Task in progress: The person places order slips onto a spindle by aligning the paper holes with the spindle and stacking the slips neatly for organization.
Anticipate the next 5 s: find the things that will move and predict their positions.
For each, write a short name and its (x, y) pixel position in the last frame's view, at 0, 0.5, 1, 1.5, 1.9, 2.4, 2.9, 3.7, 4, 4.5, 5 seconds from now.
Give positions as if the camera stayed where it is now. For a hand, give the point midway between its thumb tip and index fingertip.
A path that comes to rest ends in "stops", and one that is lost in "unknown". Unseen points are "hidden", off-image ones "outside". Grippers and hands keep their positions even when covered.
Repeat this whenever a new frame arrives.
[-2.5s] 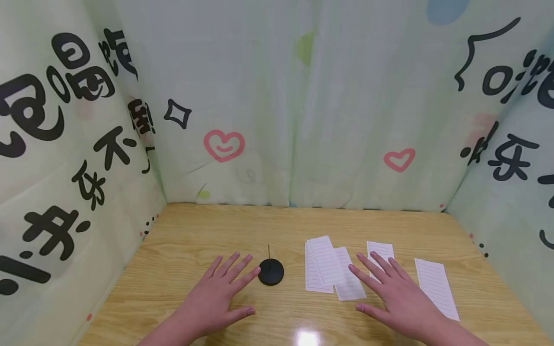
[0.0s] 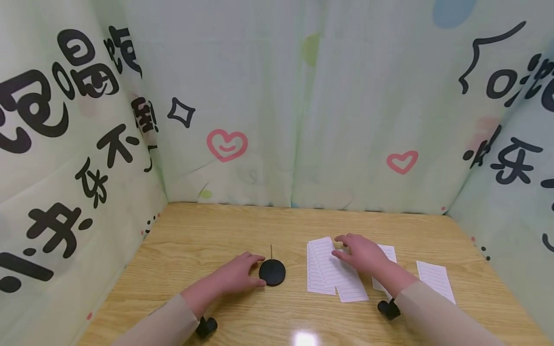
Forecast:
white lined order slip: (327, 261) (327, 261) (328, 262) (328, 265) (329, 264) (328, 259) (316, 261) (290, 263) (285, 265) (283, 263) (281, 262)
left hand: (273, 268) (276, 269) (276, 269) (276, 270) (276, 270) (277, 270) (274, 268) (270, 248) (274, 244) (280, 240) (280, 241)
right hand: (340, 246) (334, 241) (332, 242) (335, 244) (337, 240) (338, 236) (328, 237) (305, 240) (300, 240) stops

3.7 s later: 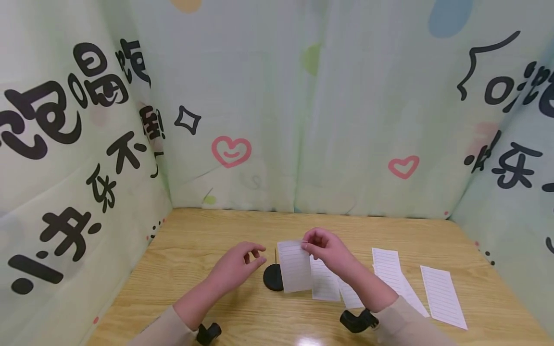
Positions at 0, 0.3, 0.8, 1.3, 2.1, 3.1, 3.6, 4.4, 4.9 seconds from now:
white lined order slip: (294, 266) (289, 268) (287, 267) (285, 265) (286, 272) (289, 294) (289, 299) stops
left hand: (274, 252) (278, 248) (284, 244) (284, 244) (283, 243) (281, 265) (281, 271) stops
right hand: (309, 243) (303, 244) (300, 242) (300, 242) (300, 245) (300, 266) (301, 272) (323, 262) (336, 257)

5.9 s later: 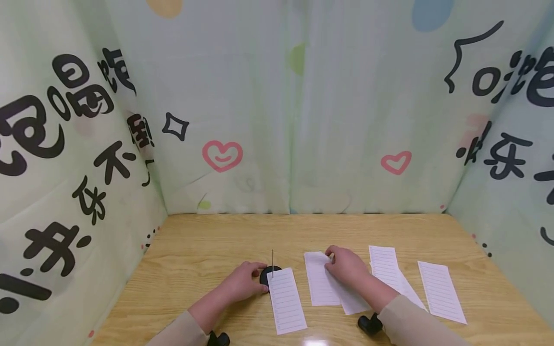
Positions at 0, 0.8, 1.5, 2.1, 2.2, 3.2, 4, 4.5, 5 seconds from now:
white lined order slip: (322, 279) (321, 285) (317, 274) (318, 266) (317, 264) (307, 262) (287, 270) stops
left hand: (275, 275) (276, 275) (276, 275) (276, 275) (276, 275) (274, 271) (277, 244) (283, 248) (282, 247)
right hand: (332, 258) (325, 266) (329, 254) (331, 240) (331, 239) (323, 237) (302, 242) (298, 244) (298, 244)

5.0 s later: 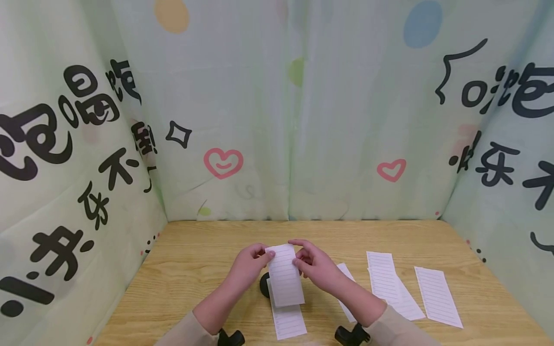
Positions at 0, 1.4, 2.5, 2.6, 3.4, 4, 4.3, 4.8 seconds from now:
white lined order slip: (285, 274) (285, 296) (289, 304) stops
white lined order slip: (348, 308) (348, 308) (348, 308) (348, 308) (348, 308) (348, 308) (348, 286) (346, 287)
left hand: (282, 252) (279, 269) (277, 278) (277, 276) (276, 282) stops
right hand: (297, 249) (295, 268) (296, 279) (298, 278) (337, 271) (349, 271) stops

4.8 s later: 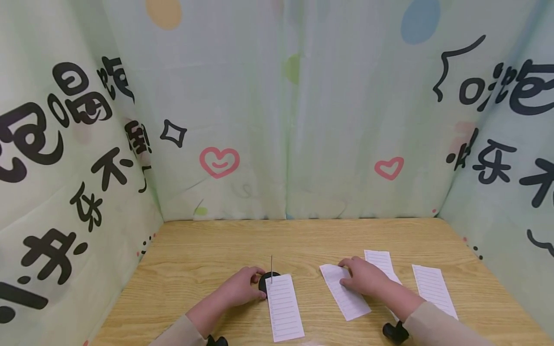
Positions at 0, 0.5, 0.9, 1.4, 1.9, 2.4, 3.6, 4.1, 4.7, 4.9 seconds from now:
white lined order slip: (345, 292) (341, 293) (338, 284) (335, 279) (322, 275) (306, 275) (290, 279) (289, 280) (285, 280) (285, 282)
left hand: (274, 282) (274, 282) (274, 282) (274, 282) (274, 282) (274, 282) (276, 248) stops
right hand: (345, 272) (343, 268) (345, 257) (343, 250) (332, 245) (317, 244) (301, 249) (300, 250) stops

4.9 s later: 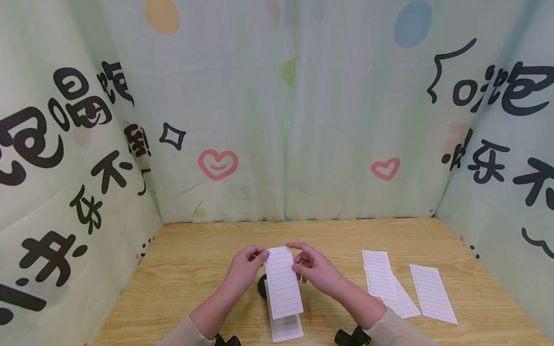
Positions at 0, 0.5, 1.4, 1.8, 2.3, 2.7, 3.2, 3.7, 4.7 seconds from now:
white lined order slip: (283, 282) (283, 287) (283, 305) stops
left hand: (276, 251) (275, 258) (277, 273) (275, 276) (276, 276) (275, 275) (272, 280) stops
right hand: (296, 253) (295, 258) (294, 278) (294, 281) (294, 281) (294, 281) (304, 277) (338, 267) (388, 256)

